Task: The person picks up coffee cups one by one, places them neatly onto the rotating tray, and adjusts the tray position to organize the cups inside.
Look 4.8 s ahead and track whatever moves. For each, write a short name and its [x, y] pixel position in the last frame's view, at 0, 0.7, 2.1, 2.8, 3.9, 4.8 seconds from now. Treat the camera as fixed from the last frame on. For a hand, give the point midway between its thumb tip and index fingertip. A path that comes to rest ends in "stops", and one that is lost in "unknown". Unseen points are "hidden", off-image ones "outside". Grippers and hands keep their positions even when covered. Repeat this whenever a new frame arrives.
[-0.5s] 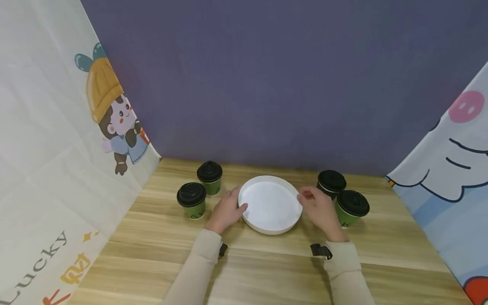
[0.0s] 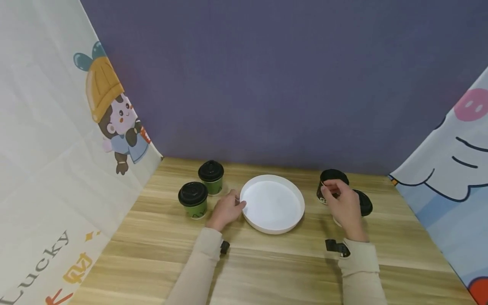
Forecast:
green coffee cup with black lid: [358, 208] [352, 208] [348, 209] [332, 201] [301, 193] [272, 192]
right hand: [326, 186] [355, 188] [355, 196] [338, 188] [305, 183] [276, 185]

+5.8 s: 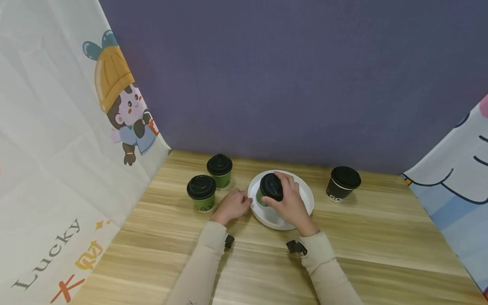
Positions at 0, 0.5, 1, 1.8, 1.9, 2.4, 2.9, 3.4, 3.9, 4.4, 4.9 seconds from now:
right hand: [271, 186] [266, 183] [263, 180] [262, 179] [262, 179] [273, 179] [324, 171] [346, 172] [344, 177] [345, 180] [344, 181]

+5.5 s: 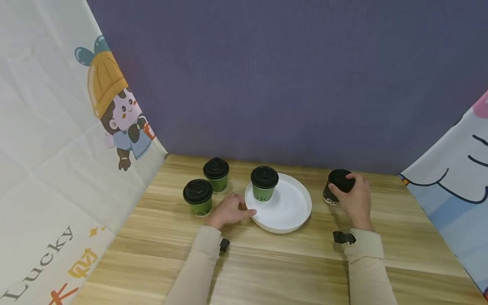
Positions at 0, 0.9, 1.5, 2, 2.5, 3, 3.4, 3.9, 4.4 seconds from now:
black coffee cup with black lid: [338, 187] [324, 186] [303, 190] [292, 194] [286, 197] [279, 200] [275, 202] [271, 202] [274, 199]
right hand: [344, 181] [332, 176] [310, 183] [297, 188] [290, 191] [282, 194] [277, 195] stops

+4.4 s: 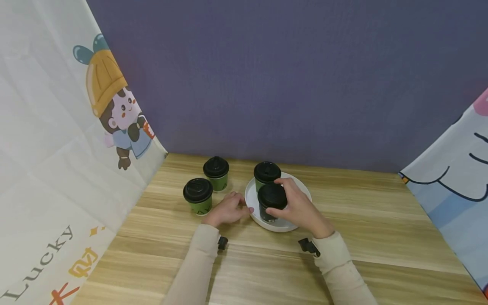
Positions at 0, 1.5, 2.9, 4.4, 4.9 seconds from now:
black coffee cup with black lid: [271, 202] [273, 186] stops
left hand: [250, 210] [249, 206] [247, 202] [229, 171] [212, 178]
right hand: [273, 197] [288, 186] [314, 201] [318, 201] [318, 203]

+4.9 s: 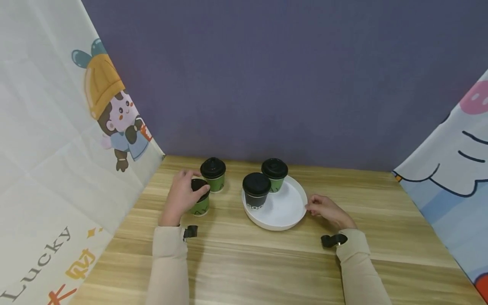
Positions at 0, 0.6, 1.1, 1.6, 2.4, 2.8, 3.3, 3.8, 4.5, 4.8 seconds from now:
green coffee cup with black lid: [197, 197] [198, 197] [196, 199] [196, 200] [203, 200] [213, 196] [224, 192] [233, 192] [241, 191] [243, 192]
left hand: [205, 181] [205, 185] [202, 189] [202, 191] [209, 190] [218, 187] [228, 184] [238, 185] [246, 186] [249, 187]

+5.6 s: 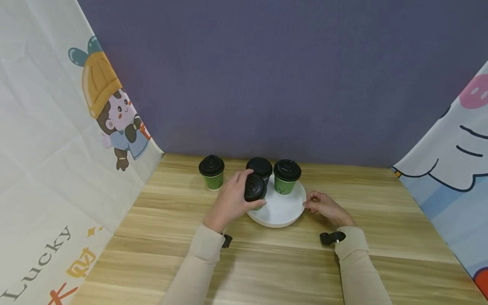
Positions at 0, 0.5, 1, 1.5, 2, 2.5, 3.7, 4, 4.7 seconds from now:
left hand: [261, 187] [266, 192] [267, 192] [267, 190] [268, 190] [266, 190] [218, 173] stops

